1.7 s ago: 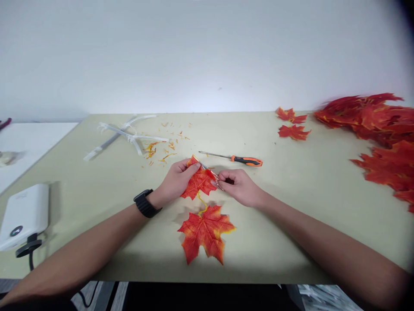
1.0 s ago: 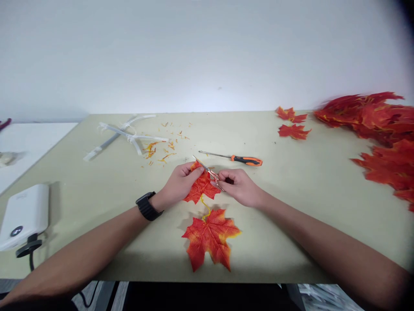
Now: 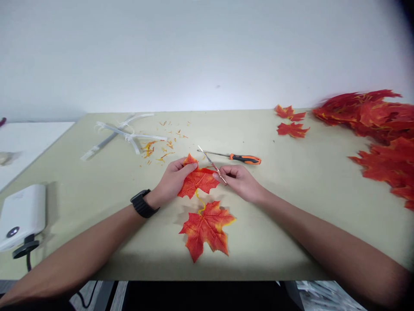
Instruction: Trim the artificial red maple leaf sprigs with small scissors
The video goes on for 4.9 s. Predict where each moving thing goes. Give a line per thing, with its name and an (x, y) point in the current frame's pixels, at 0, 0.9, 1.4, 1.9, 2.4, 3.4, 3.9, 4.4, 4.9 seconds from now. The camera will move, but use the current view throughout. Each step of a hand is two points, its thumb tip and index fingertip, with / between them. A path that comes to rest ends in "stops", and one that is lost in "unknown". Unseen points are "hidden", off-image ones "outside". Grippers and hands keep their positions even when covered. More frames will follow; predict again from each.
red artificial maple sprig with two leaves: (202, 205) (209, 202) (222, 195) (224, 187) (221, 187) (209, 209) stops
small rose-gold scissors: (214, 166) (224, 159) (221, 162) (223, 157) (231, 151) (211, 170) stops
right hand: (212, 175)/(229, 183) (219, 162)/(229, 174) (217, 172)/(228, 183) (219, 167)/(226, 179) (225, 158)/(224, 170) (217, 180)/(232, 181) (216, 182)/(227, 184) stops

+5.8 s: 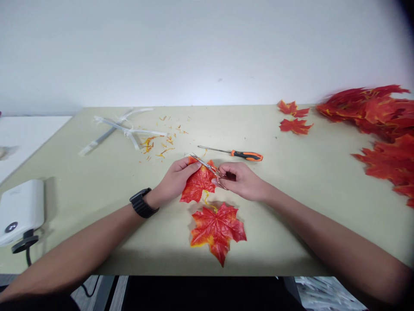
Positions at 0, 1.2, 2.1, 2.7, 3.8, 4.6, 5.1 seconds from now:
red artificial maple sprig with two leaves: (210, 206) (210, 207) (203, 208) (200, 210) (199, 210) (207, 204) (214, 195)
small rose-gold scissors: (212, 168) (211, 169) (212, 168) (210, 171) (210, 171) (222, 152) (230, 149)
left hand: (204, 163)/(204, 169) (205, 164)/(205, 169) (204, 165)/(202, 170) (204, 167)/(202, 172) (204, 167)/(200, 173) (194, 173)/(197, 170) (198, 160)/(197, 167)
right hand: (214, 181)/(231, 180) (215, 181)/(230, 181) (214, 179)/(232, 179) (214, 182)/(231, 182) (214, 179)/(230, 184) (219, 162)/(220, 174) (219, 164)/(223, 171)

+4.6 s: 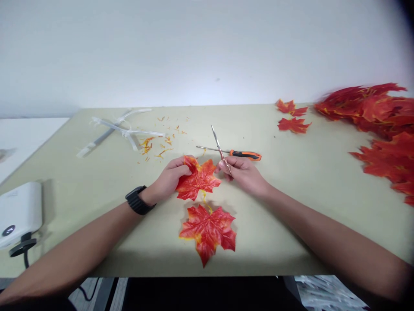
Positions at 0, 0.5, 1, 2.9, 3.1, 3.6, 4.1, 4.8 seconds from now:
red artificial maple sprig with two leaves: (206, 204) (213, 195) (219, 184) (196, 168) (199, 168) (198, 189) (191, 193) (188, 190)
small rose-gold scissors: (221, 152) (228, 149) (242, 138) (242, 136) (242, 136) (232, 143) (226, 149) (242, 139)
left hand: (192, 173)/(195, 170) (196, 160)/(196, 167) (207, 174)/(212, 164) unknown
right hand: (217, 162)/(219, 173) (217, 164)/(221, 170) (229, 151)/(232, 161) (231, 151)/(234, 157) (234, 151)/(241, 155) (226, 160)/(232, 163) (220, 166)/(218, 167) (232, 148)/(229, 156)

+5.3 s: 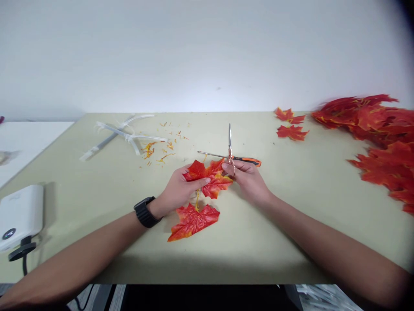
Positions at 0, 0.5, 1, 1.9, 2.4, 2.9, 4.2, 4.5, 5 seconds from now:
red artificial maple sprig with two leaves: (199, 200) (207, 210) (217, 207) (211, 197) (216, 194) (216, 196) (200, 196) (189, 194) (192, 193)
small rose-gold scissors: (230, 153) (224, 158) (221, 160) (225, 156) (224, 157) (225, 155) (243, 144) (238, 149) (236, 150)
left hand: (213, 179)/(211, 173) (206, 171)/(202, 159) (206, 173)/(203, 176) (200, 165)/(195, 168) (202, 165)/(196, 169) (199, 170)/(201, 170) (201, 185)/(191, 180) (194, 170)/(190, 173) (183, 164)/(176, 171)
right hand: (223, 165)/(220, 168) (218, 171)/(222, 179) (216, 171)/(215, 177) (219, 164)/(214, 166) (219, 168)/(219, 172) (218, 170)/(221, 176) (232, 152)/(234, 165) (229, 155)/(232, 168) (228, 156)/(235, 170)

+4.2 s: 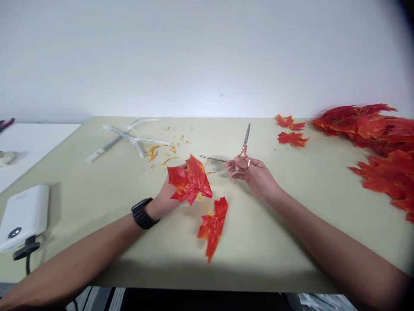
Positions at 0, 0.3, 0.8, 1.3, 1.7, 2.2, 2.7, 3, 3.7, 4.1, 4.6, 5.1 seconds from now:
red artificial maple sprig with two leaves: (203, 200) (191, 197) (194, 196) (203, 201) (204, 209) (200, 201) (197, 198) (196, 197) (196, 198) (195, 199) (192, 201) (192, 201)
small rose-gold scissors: (245, 149) (240, 155) (237, 155) (235, 153) (223, 165) (233, 156) (216, 173) (216, 174) (214, 176) (214, 177) (213, 179) (211, 179)
left hand: (204, 189)/(194, 183) (197, 174)/(193, 177) (187, 168)/(179, 174) (203, 172)/(197, 180) (209, 175)/(205, 184) (208, 175)/(206, 185) (202, 168)/(202, 177) (202, 167)/(199, 177) (199, 166)/(197, 177) stops
right hand: (234, 157)/(236, 170) (231, 160)/(233, 173) (230, 161)/(237, 174) (230, 163)/(235, 177) (220, 175)/(238, 185) (229, 167)/(239, 181) (218, 184)/(236, 190) (221, 184)/(237, 188) (220, 187)/(236, 189) (218, 188)/(236, 188) (216, 190)/(231, 195) (215, 192)/(232, 196)

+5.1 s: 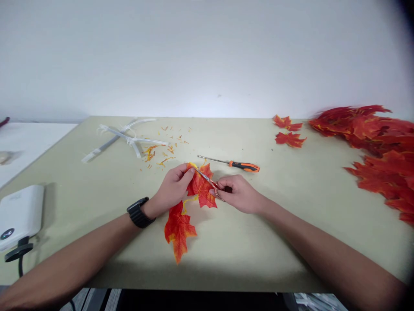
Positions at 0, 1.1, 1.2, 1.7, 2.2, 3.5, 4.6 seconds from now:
left hand: (196, 168)/(193, 180) (195, 169)/(193, 180) (195, 169)/(193, 179) (196, 169)/(195, 178) (198, 171)/(197, 177) (199, 173)/(198, 180) (202, 174)/(202, 179)

